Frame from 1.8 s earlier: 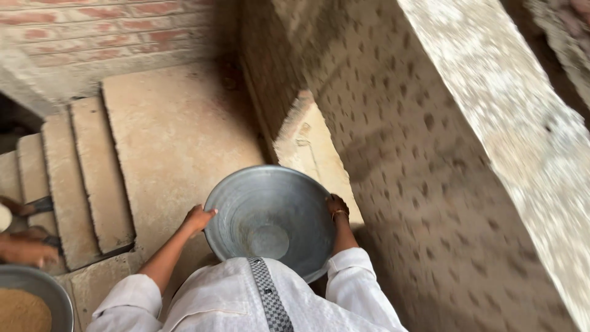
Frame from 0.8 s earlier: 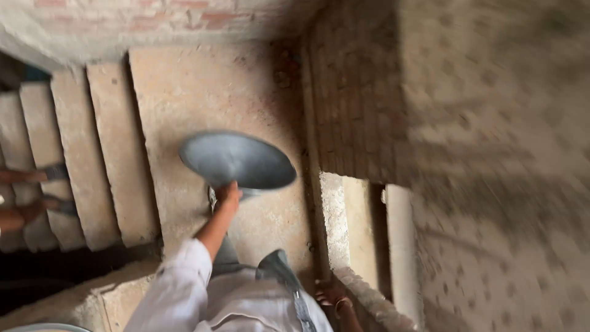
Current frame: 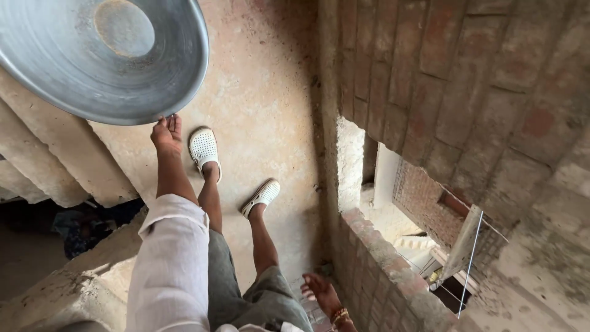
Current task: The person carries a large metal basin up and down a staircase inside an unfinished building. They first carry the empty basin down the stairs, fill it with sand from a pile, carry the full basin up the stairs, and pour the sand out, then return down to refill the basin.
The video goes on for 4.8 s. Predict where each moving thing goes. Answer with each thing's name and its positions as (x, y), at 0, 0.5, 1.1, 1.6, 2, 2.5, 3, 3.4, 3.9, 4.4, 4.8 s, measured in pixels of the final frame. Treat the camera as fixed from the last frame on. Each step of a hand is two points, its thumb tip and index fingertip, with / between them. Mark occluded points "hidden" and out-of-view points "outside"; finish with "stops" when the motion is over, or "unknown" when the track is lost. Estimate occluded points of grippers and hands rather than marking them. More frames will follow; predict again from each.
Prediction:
empty metal basin: (103, 41) (104, 61) (104, 61) (104, 61) hidden hidden hidden hidden hidden hidden hidden
left hand: (158, 117)/(163, 114) (211, 174)/(213, 165) (339, 258)/(328, 252) outside outside outside outside outside outside outside outside
right hand: (308, 279)/(303, 280) (288, 283)/(282, 278) outside outside outside outside outside outside outside outside outside

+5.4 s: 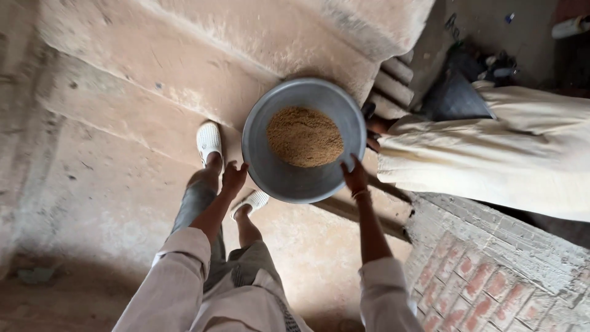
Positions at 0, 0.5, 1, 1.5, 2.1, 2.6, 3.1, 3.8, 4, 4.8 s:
metal basin with sand: (304, 140) (310, 146) (309, 175) (248, 217) (242, 250) (251, 222) (237, 171) (275, 68) (311, 55) outside
left hand: (249, 162)/(238, 161) (264, 155)/(249, 150) (246, 152)/(233, 147) (129, 193)/(107, 166) (121, 236)/(94, 224) (154, 188)/(130, 177) (113, 94)/(120, 110) outside outside outside
right hand: (339, 160)/(351, 151) (366, 133)/(371, 130) (389, 164)/(388, 177) (376, 209)/(362, 206) (359, 243)/(350, 230) (271, 124)/(288, 101) (272, 49)/(293, 41) outside outside outside

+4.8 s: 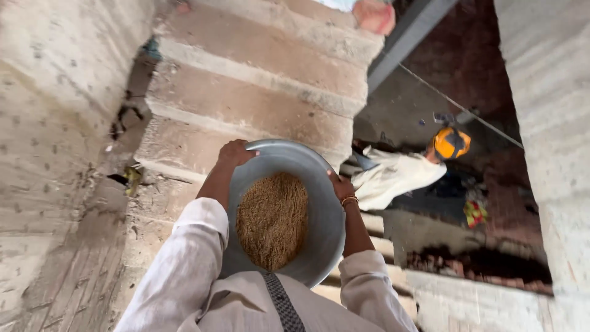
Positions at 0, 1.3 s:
metal basin with sand: (278, 215) (284, 110)
left hand: (260, 156)/(247, 149) (247, 41)/(235, 46)
right hand: (327, 173)/(336, 187) (329, 58)/(339, 77)

